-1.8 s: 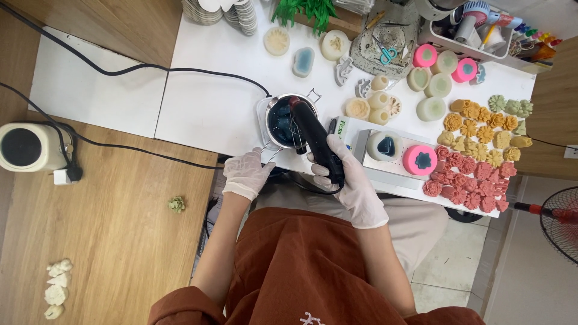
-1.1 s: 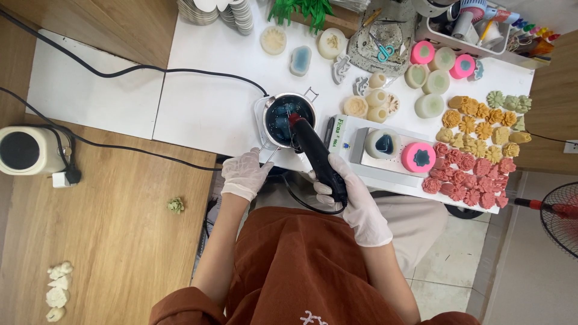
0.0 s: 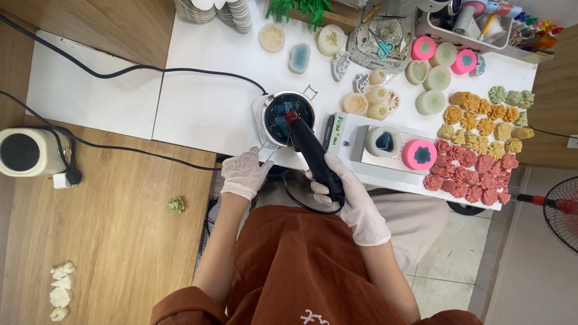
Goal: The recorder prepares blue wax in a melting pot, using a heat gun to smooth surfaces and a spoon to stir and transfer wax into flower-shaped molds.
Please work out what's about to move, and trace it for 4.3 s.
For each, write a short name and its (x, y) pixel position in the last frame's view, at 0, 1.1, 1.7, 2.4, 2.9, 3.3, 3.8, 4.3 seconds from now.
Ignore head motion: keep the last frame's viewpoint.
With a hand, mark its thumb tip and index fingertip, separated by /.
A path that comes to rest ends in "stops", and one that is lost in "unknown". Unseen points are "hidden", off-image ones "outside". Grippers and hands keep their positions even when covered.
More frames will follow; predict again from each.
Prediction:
right hand: (332, 153)/(312, 176) (331, 147)/(311, 170) (332, 144)/(311, 162) (328, 145)/(309, 154) (329, 144)/(309, 163) (329, 143)/(309, 161) (329, 145)/(308, 168) (327, 145)/(308, 167)

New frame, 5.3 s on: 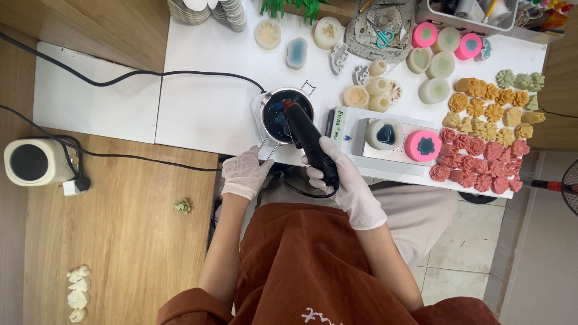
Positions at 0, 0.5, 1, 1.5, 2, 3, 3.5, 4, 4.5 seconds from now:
black heat gun with red nozzle: (311, 142) (305, 139) (317, 147) (325, 161) (317, 151) (299, 144) (302, 141) (296, 153) (308, 153)
left hand: (272, 162)/(254, 155) (268, 154)/(258, 165) (271, 162)/(255, 178) (272, 164)/(256, 179) (255, 161)/(245, 166) (232, 99)/(223, 95) (227, 95)/(211, 77) (216, 83)/(214, 71) (238, 60)/(237, 61)
right hand: (326, 137)/(309, 152) (319, 139)/(302, 154) (332, 149)/(313, 160) (341, 162)/(320, 175) (333, 151)/(311, 169) (311, 142)/(294, 162) (313, 141)/(297, 159) (305, 150)/(292, 157) (317, 151)/(302, 158)

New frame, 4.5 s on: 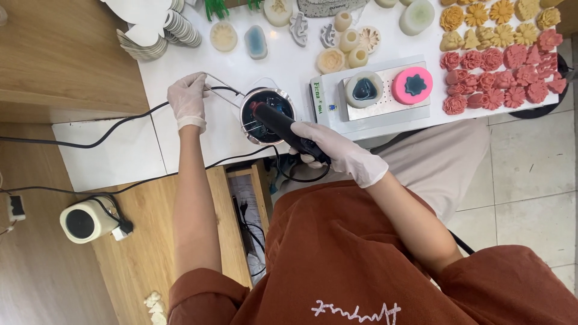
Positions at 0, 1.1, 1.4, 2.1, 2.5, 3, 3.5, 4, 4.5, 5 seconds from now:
black heat gun with red nozzle: (289, 131) (285, 133) (282, 136) (288, 149) (296, 153) (294, 152) (290, 151) (289, 150) (289, 143) (287, 139)
left hand: (203, 75)/(205, 76) (220, 55)/(223, 55) (217, 57)/(220, 52) stops
right hand: (294, 125)/(287, 137) (290, 128)/(286, 140) (288, 132)/(283, 142) (293, 149)/(284, 152) (300, 152)/(287, 149) (299, 151)/(287, 148) (296, 151)/(283, 147) (295, 150)/(282, 148) (295, 141)/(288, 150) (292, 133)/(285, 144)

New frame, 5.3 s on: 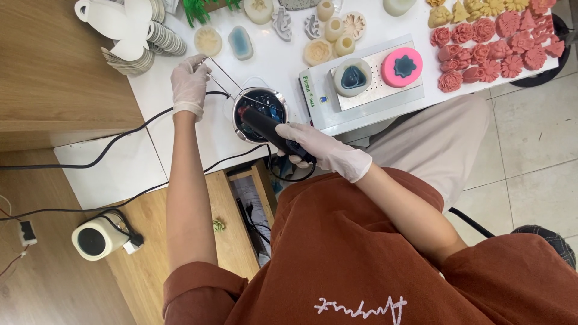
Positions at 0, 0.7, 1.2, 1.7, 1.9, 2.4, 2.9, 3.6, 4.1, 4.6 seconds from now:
black heat gun with red nozzle: (275, 133) (275, 134) (273, 138) (273, 137) (272, 139) (275, 130) (281, 140) (295, 143) (291, 139) (300, 138)
steel melting pot with wire handle: (260, 115) (259, 115) (258, 116) (258, 116) (258, 116) (258, 116) (257, 111) (249, 109) (240, 112) (235, 113)
left hand: (204, 65)/(205, 56) (204, 66)/(205, 56) (205, 66)/(205, 57) (205, 66)/(206, 57) (206, 67)/(206, 57) (207, 68)/(207, 57) (201, 67)/(199, 56) (190, 129)/(187, 121) (200, 153)/(197, 150) (218, 145)/(186, 134)
right hand: (278, 128)/(274, 139) (278, 130)/(274, 141) (277, 134)/(274, 145) (276, 133)/(272, 141) (275, 135)/(272, 143) (278, 128)/(275, 136) (284, 135)/(281, 146) (307, 159)/(295, 148) (316, 155)/(293, 140) (325, 147)/(304, 139)

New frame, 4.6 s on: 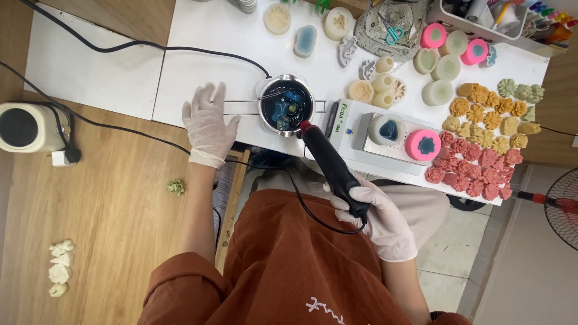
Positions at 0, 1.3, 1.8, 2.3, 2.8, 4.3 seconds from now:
black heat gun with red nozzle: (333, 168) (329, 172) (296, 155) (257, 153) (250, 149) (191, 104)
steel melting pot with wire handle: (285, 106) (290, 112) (301, 119) stops
left hand: (235, 115)/(214, 86) (268, 158)/(250, 135) (254, 141)/(255, 139) (259, 174)/(247, 138) (227, 143)/(243, 135) (201, 119)/(188, 101)
right hand: (356, 192)/(332, 169) (341, 205)/(325, 176) (287, 204)/(296, 149) (270, 184)/(270, 143) (264, 191)/(265, 144) (331, 131)/(300, 142)

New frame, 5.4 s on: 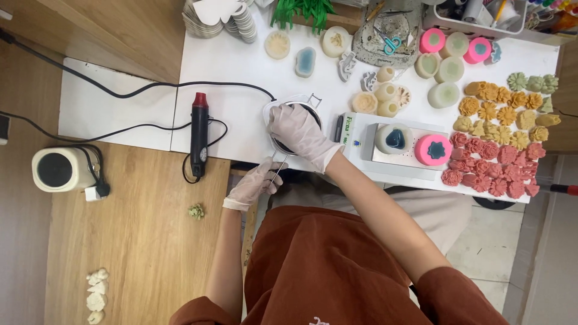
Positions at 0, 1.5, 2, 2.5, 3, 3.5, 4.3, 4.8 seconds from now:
steel melting pot with wire handle: (295, 128) (292, 127) (292, 128) (293, 126) (292, 125) (321, 120) (382, 122) (367, 113)
small metal spoon: hidden (298, 136) (294, 140) (296, 137) (301, 129) (339, 131) (398, 140) (405, 145)
left hand: (269, 159)/(285, 168) (270, 154)/(287, 170) (270, 156)/(288, 174) (270, 157)/(285, 176) (270, 155)/(281, 177) (290, 151)/(296, 178) (342, 149)/(338, 179) (331, 139)/(328, 167)
right hand: (274, 128)/(275, 123) (312, 136)/(302, 119) (302, 143)/(300, 132) (304, 139)/(302, 129) (312, 133)/(308, 125) (355, 129)/(351, 119) (434, 140)/(427, 133) (447, 147)/(438, 141)

